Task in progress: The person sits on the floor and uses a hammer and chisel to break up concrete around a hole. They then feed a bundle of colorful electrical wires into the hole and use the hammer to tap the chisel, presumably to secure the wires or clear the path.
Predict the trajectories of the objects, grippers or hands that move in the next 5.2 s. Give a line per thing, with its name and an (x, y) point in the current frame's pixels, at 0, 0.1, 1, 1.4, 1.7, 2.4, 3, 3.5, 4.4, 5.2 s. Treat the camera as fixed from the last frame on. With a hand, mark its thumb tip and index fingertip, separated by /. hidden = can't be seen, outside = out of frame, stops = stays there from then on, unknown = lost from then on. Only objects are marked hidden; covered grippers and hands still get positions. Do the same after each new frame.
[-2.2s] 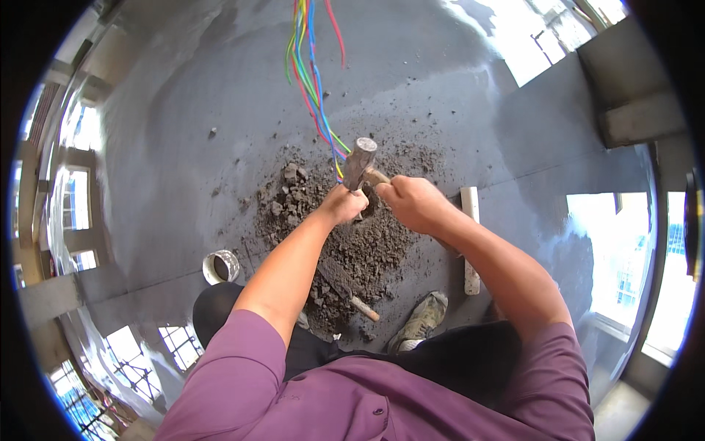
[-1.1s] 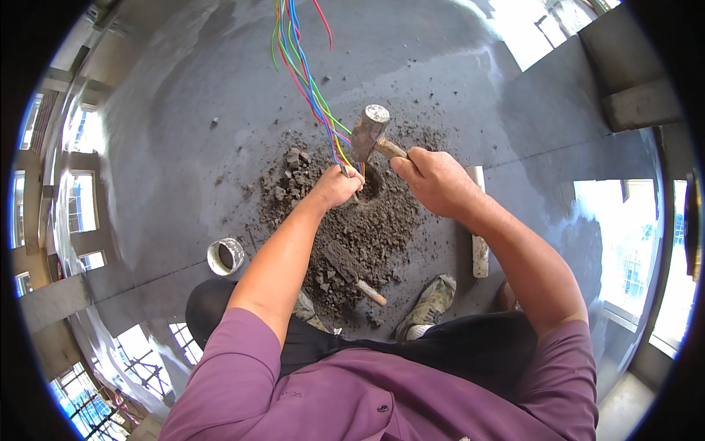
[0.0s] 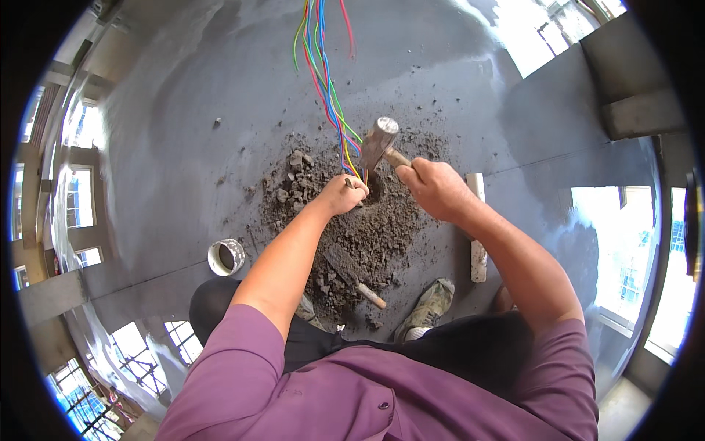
sledge hammer with wooden handle: (383, 149) (389, 147) (380, 143) (385, 164) (395, 152) (429, 153) (476, 160) (466, 152) (438, 177) (471, 211)
thin metal chisel: (352, 189) (351, 190) (352, 183) (340, 194) (324, 179) (388, 181) (387, 186) (390, 187) (375, 192) (361, 192)
left hand: (361, 193)/(365, 196) (359, 195)/(363, 197) (361, 194)/(361, 194) (348, 195)/(351, 193) (333, 186)/(335, 182) (386, 183)/(380, 185) (393, 175)/(389, 180) (388, 182)/(387, 180) (371, 185)/(370, 198) (369, 187)/(360, 195)
right hand: (401, 171)/(417, 183) (407, 170)/(422, 181) (396, 173)/(411, 186) (402, 186)/(418, 196) (413, 177)/(427, 189) (441, 173)/(447, 197) (470, 177)/(458, 196) (448, 176)/(444, 198) (441, 204)/(436, 224) (465, 249)/(456, 267)

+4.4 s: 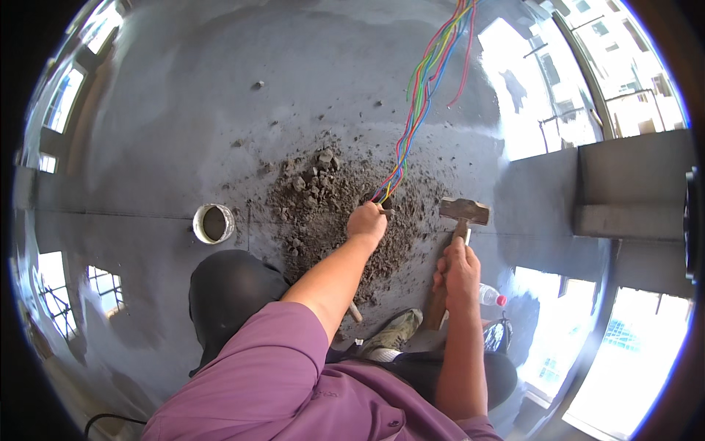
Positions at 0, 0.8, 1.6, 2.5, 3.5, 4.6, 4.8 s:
sledge hammer with wooden handle: (463, 218) (489, 251) (472, 247) (451, 241) (436, 227) (491, 238) (530, 269)
thin metal chisel: (381, 212) (371, 208) (389, 216) (390, 209) (388, 211) (364, 213) (358, 221)
left hand: (381, 205)/(374, 216) (381, 206)/(368, 210) (401, 212)/(391, 214) (400, 203)/(390, 208) (396, 204)/(386, 209) (369, 208)/(366, 211) (366, 216)/(364, 218)
right hand: (458, 240)/(447, 255) (477, 278)/(465, 291) (470, 258)/(455, 269) (448, 248)/(435, 258) (436, 243)/(428, 256) (486, 256)/(468, 268) (521, 297)/(499, 306)

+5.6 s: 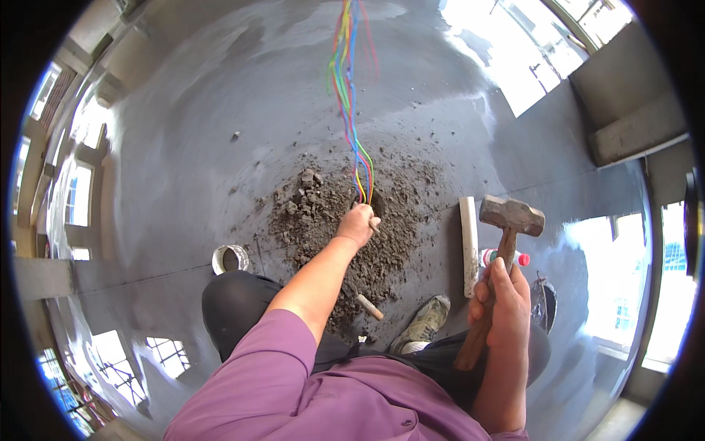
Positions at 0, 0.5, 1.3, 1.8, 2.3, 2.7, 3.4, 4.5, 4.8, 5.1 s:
sledge hammer with wooden handle: (510, 226) (467, 228) (455, 226) (459, 222) (450, 231) (429, 225) (425, 225) (430, 210) (448, 221) (459, 223)
thin metal chisel: (372, 224) (380, 223) (383, 216) (384, 212) (387, 213) (388, 212) (385, 210) (374, 217) (362, 218) (344, 214)
left hand: (378, 218)/(369, 217) (385, 227)/(385, 222) (389, 218)/(387, 215) (388, 213)/(386, 210) (389, 213)/(387, 211) (391, 213)/(388, 212) (386, 212)/(387, 211) (372, 214)/(367, 215) (362, 214)/(360, 211) (355, 217)/(354, 213)
right hand: (500, 259)/(489, 272) (460, 257)/(458, 271) (447, 249)/(445, 264) (454, 237)/(443, 253) (439, 243)/(425, 256) (429, 241)/(419, 254) (419, 240)/(414, 255) (426, 232)/(418, 249) (445, 250)/(433, 266) (455, 255)/(441, 272)

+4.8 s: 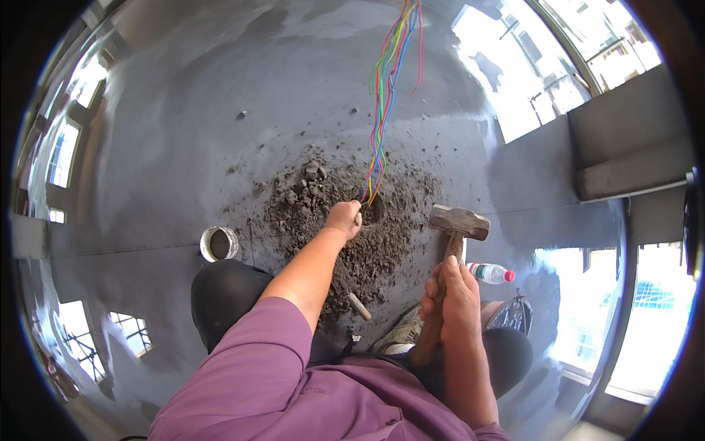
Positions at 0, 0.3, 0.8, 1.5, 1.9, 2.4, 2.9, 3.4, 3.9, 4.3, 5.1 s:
sledge hammer with wooden handle: (457, 230) (470, 234) (469, 240) (455, 256) (417, 263) (400, 256) (395, 243) (392, 237) (428, 235) (461, 235) (377, 268)
thin metal chisel: (358, 218) (341, 212) (352, 210) (369, 219) (371, 221) (370, 222) (372, 217) (368, 214) (357, 212) (335, 199) (370, 220)
left hand: (359, 214)/(357, 211) (352, 216)/(351, 212) (365, 209)/(361, 205) (378, 223)/(373, 222) (377, 222)/(374, 220) (371, 224)/(372, 221) (371, 219)/(373, 219) (371, 215)/(372, 215) (362, 208)/(361, 206) (347, 195)/(348, 195) (370, 212)/(369, 201)
right hand: (453, 257)/(439, 271) (464, 262)/(448, 276) (462, 267)/(450, 280) (431, 267)/(430, 277) (407, 272)/(411, 267) (395, 270)/(399, 268) (389, 260)/(393, 262) (388, 259)/(394, 265) (407, 254)/(412, 269) (434, 252)/(435, 266) (381, 277)/(388, 271)

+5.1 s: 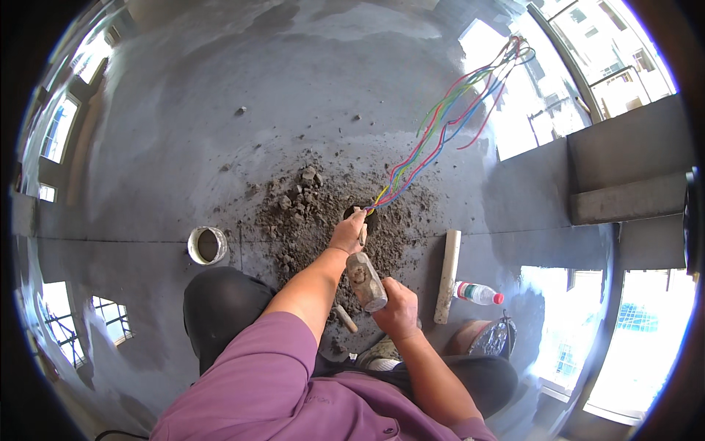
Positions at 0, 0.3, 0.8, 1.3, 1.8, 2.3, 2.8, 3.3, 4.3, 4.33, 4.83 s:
sledge hammer with wooden handle: (369, 284) (370, 282) (371, 265) (364, 264) (368, 262) (347, 278) (360, 290) (346, 299) (353, 292) (352, 292) (358, 290)
thin metal chisel: (362, 232) (361, 232) (360, 231) (356, 230) (348, 202) (328, 203) (396, 195) (329, 187) (352, 199) (354, 203) (357, 228)
bundle of colorful wires: (444, 121) (444, 121) (444, 121) (444, 121) (444, 121) (444, 121) (366, 100) (338, 218) (256, 223) stops
left hand: (364, 223)/(364, 212) (364, 224)/(364, 211) (362, 225)/(363, 212) (364, 219)/(363, 215) (354, 205)/(354, 197) (339, 204)/(339, 210) (412, 187)/(390, 188) (336, 197)/(325, 202) (369, 199)/(359, 204) (370, 203)/(361, 206) (370, 233)/(364, 224)
right hand: (372, 293)/(380, 288) (374, 289)/(381, 284) (378, 278)/(386, 278) (376, 278)/(383, 279) (370, 284)/(380, 290) (360, 300)/(370, 302) (370, 313)/(381, 316) (360, 319)/(373, 320) (365, 311)/(378, 315) stops

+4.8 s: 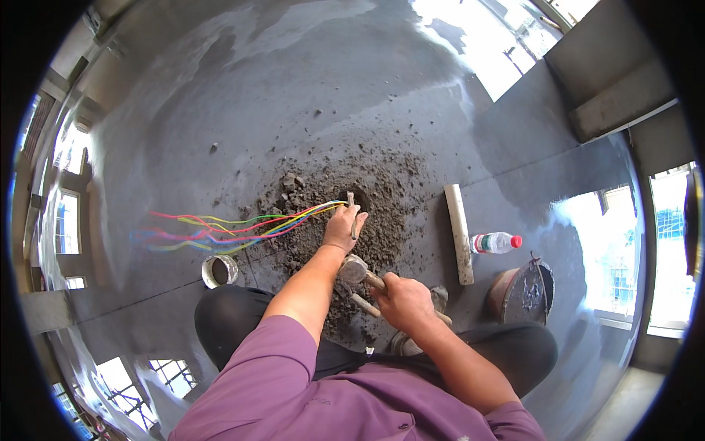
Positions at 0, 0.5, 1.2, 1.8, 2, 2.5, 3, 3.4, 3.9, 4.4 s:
sledge hammer with wooden handle: (360, 273) (357, 270) (354, 252) (357, 254) (361, 266) (358, 258) (366, 254) (367, 257) (365, 253) (364, 263)
left hand: (366, 215)/(359, 208) (366, 212)/(359, 207) (362, 210)/(359, 206) (360, 211)/(358, 209) (362, 210)/(360, 208) (357, 204)/(356, 203) (356, 206)/(356, 202) (363, 208)/(359, 212) (363, 212)/(362, 208) (364, 213)/(363, 209)
right hand: (375, 291)/(390, 292) (373, 281)/(384, 279) (376, 265)/(382, 259) (375, 263)/(381, 259) (375, 264)/(382, 261) (372, 267)/(382, 267) (377, 267)/(390, 268) (378, 269)/(388, 269) (381, 263)/(387, 260) (379, 264)/(384, 260)

